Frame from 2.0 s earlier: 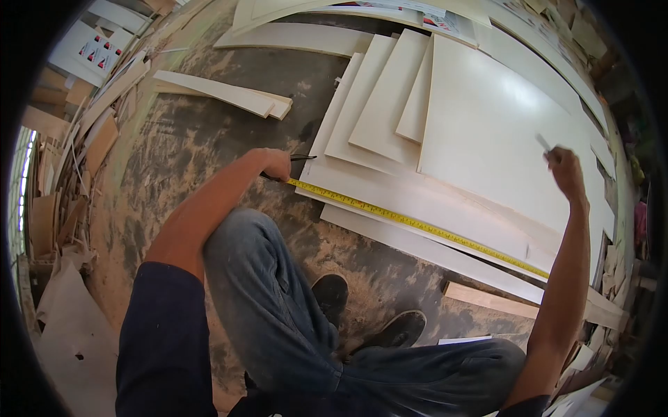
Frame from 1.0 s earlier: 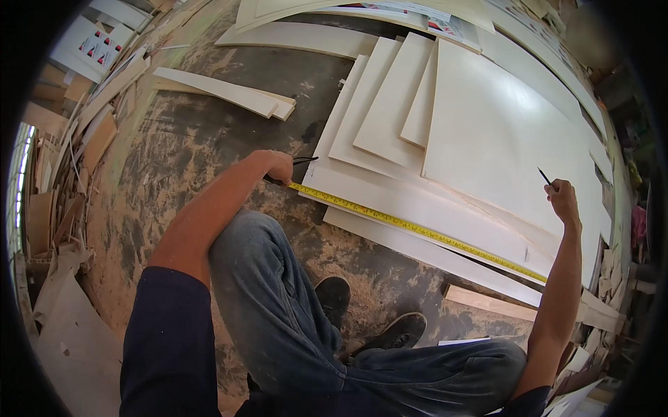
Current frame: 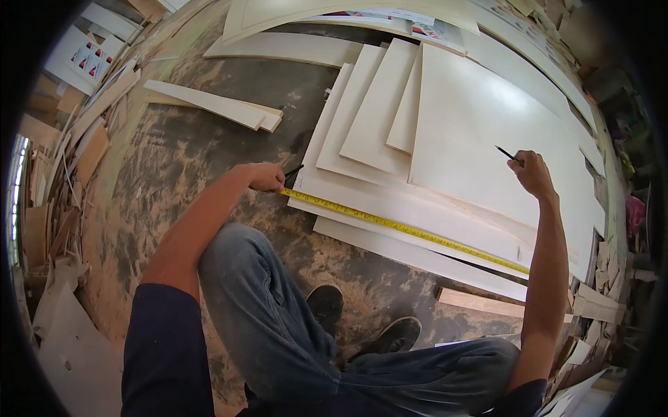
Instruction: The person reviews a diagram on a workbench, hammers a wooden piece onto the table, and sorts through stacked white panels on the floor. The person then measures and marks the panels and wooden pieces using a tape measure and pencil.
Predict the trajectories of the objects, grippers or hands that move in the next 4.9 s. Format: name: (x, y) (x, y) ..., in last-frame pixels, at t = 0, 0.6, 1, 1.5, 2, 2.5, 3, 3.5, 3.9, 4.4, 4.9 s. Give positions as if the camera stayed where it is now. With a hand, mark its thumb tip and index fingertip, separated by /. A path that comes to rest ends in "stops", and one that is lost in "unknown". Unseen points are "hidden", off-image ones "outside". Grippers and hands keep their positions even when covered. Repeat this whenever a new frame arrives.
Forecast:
black and yellow tape measure: (270, 186) (280, 189) (279, 196) (283, 197) (283, 194) (314, 189) (364, 194) (344, 174) (376, 131) (418, 117) (459, 122)
black pencil: (508, 154) (358, 155) (309, 162) (318, 169) (380, 179) (395, 188) (413, 193) (393, 173) (400, 125) (415, 102) (446, 100)
fanned stack of white panels: (461, 138) (461, 138) (461, 138) (471, 138) (500, 145) (508, 140) stops
left hand: (281, 190)/(279, 190) (294, 193)/(292, 192) (293, 195)/(289, 195) (288, 195)/(288, 193) (288, 194)/(285, 194) (325, 195)/(320, 195) (375, 201)/(370, 204) (357, 181)/(351, 180) (388, 132)/(379, 134) (303, 95)/(275, 94) (258, 115)/(228, 127)
right hand: (513, 162)/(519, 169) (376, 157)/(377, 152) (323, 170)/(323, 156) (331, 175)/(331, 161) (390, 187)/(391, 173) (395, 204)/(401, 199) (422, 214)/(428, 214) (405, 188)/(413, 182) (388, 130)/(393, 119) (400, 121)/(419, 114) (443, 107)/(458, 101)

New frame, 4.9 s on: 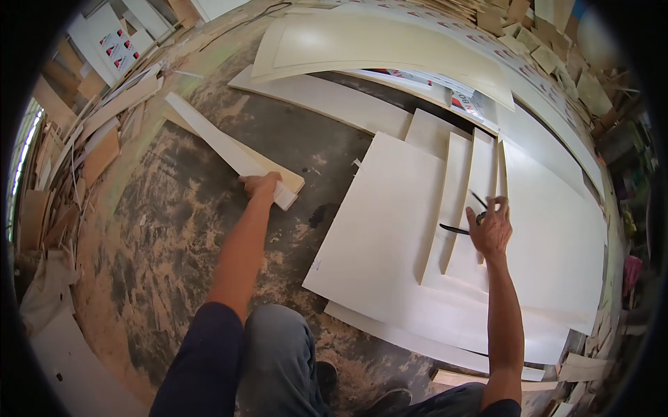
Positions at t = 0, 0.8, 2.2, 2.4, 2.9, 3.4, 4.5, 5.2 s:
black pencil: (479, 200) (265, 209) hidden hidden hidden hidden hidden hidden
long white laminated strip: (221, 144) (194, 225) (216, 210) (213, 214) (214, 216) (221, 208) (218, 212) (218, 218)
narrow white laminated strip: (235, 155) (180, 228) (188, 235) stops
orange-brown wooden batten: (250, 157) (217, 154) (221, 212) (213, 224) (213, 225) (222, 230) (222, 230) (223, 242)
left hand: (279, 175)/(246, 180) (227, 302)/(204, 300) (255, 292)/(230, 297) (258, 300)/(245, 306) (254, 302)/(248, 311) (257, 303)/(247, 306) (253, 302)/(245, 312) (233, 272)/(242, 271)
right hand: (474, 208)/(490, 202) (275, 227)/(283, 204) (270, 334)/(269, 306) (268, 344)/(259, 317) (266, 348)/(255, 320) (268, 347)/(259, 316) (259, 342)/(259, 325) (268, 349)/(268, 336)

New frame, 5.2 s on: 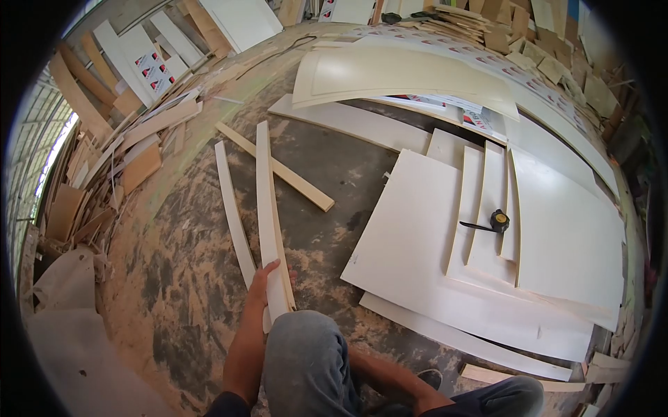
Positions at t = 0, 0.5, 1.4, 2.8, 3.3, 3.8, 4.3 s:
black pencil: hidden hidden (373, 240) (381, 239) (373, 234) (378, 229) (391, 225)
long white laminated strip: (266, 217) (263, 203) (391, 218) (386, 224) (375, 228) (380, 227) (381, 224)
orange-brown wooden batten: (279, 224) (312, 223) (377, 220) (368, 217) (326, 222) (341, 225) (356, 188)
left hand: (278, 262)/(285, 265) (281, 288)/(267, 273) (346, 320)/(337, 292) (337, 271)/(330, 279) (296, 290)/(279, 288) (311, 304)/(298, 293) (328, 280)/(320, 275)
right hand: (304, 337)/(304, 327) (302, 337)/(302, 331) (364, 251)/(383, 245) (361, 247)/(388, 240) (355, 246)/(385, 237) (365, 240)/(392, 234) (379, 231)/(397, 229)

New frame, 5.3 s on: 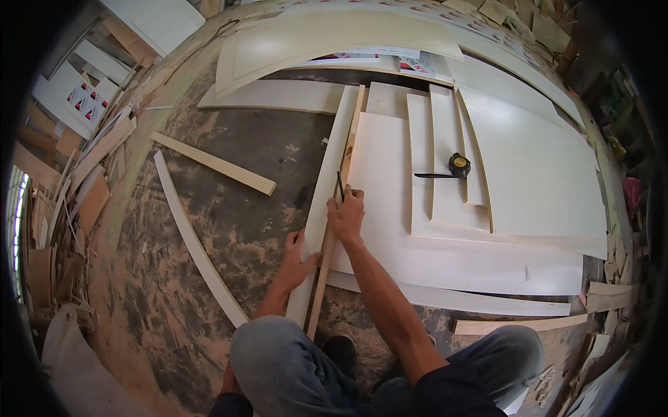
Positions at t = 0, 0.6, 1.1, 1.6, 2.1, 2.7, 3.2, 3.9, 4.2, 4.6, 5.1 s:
black pencil: (340, 186) (338, 188) (338, 185) (339, 185) (342, 185) (347, 135) stops
orange-brown wooden batten: (338, 198) (335, 197) (335, 196) (336, 196) (337, 194) (337, 183) (337, 185) (334, 193) stops
left hand: (318, 255)/(309, 230) (315, 216)/(310, 202) (321, 213)/(313, 206) (323, 222)/(304, 202) (334, 240)/(308, 204) (333, 237)/(308, 206) (331, 237)/(305, 213) (328, 256)/(304, 240) (329, 255)/(305, 239) stops
right hand: (330, 202)/(347, 187) (326, 203)/(346, 187) (327, 199)/(345, 185) (327, 199)/(344, 185) (326, 200)/(344, 185) (324, 158)/(356, 137) (322, 162)/(351, 146) (322, 165)/(352, 149) (322, 163)/(352, 149) (321, 165)/(359, 143) (320, 164)/(358, 142)

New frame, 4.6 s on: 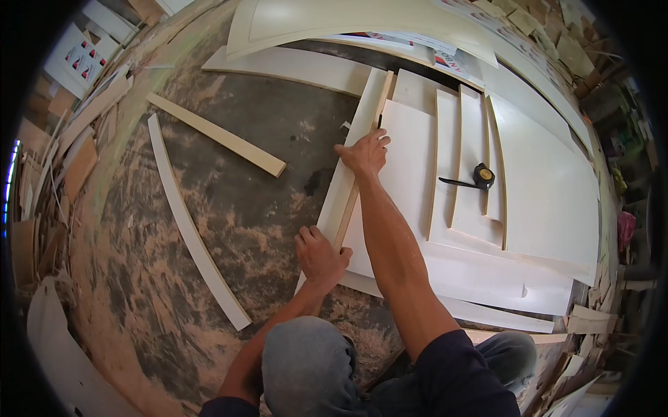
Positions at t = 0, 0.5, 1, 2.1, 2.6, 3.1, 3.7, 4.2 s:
black pencil: (380, 122) (380, 123) (381, 123) (367, 208) (370, 204) (368, 201) (367, 231) (352, 247)
orange-brown wooden batten: (355, 186) (359, 187) (366, 190) (367, 200) (364, 203) (366, 205) (362, 206) (361, 209)
left hand: (341, 250)/(317, 234) (342, 249)/(318, 233) (344, 244)/(311, 221) (338, 233)/(314, 223) stops
right hand: (341, 151)/(386, 134) (341, 151)/(386, 133) (342, 150)/(385, 134) (346, 219)/(348, 237) (345, 221)/(350, 233) (356, 212)/(353, 226) (377, 239)/(373, 228) (356, 257)/(352, 251)

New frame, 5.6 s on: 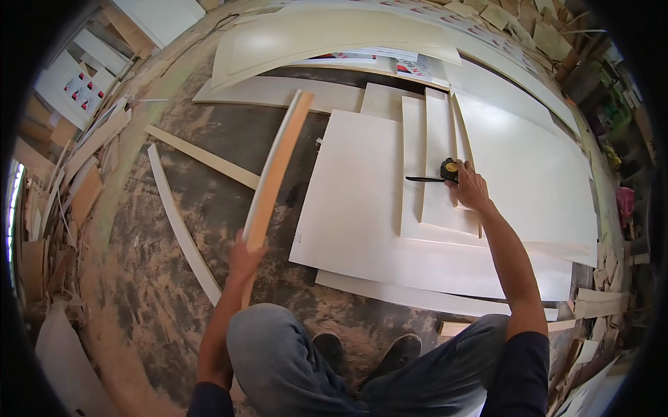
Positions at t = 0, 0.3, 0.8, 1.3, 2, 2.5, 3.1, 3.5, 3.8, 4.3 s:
black and yellow tape measure: (451, 170) (402, 195) (344, 266) (375, 275) (408, 281) stops
black pencil: (467, 166) (415, 181) (353, 248) (398, 271) (451, 297) stops
orange-brown wooden batten: (269, 190) (234, 229) stops
left hand: (268, 249)/(247, 230) (292, 249)/(277, 230) (337, 270)/(339, 265) (311, 254)/(310, 253) (297, 246)/(290, 244) stops
right hand: (445, 185)/(457, 163) (398, 208)/(409, 198) (350, 279)/(349, 262) (373, 293)/(382, 271) (411, 297)/(397, 266) stops

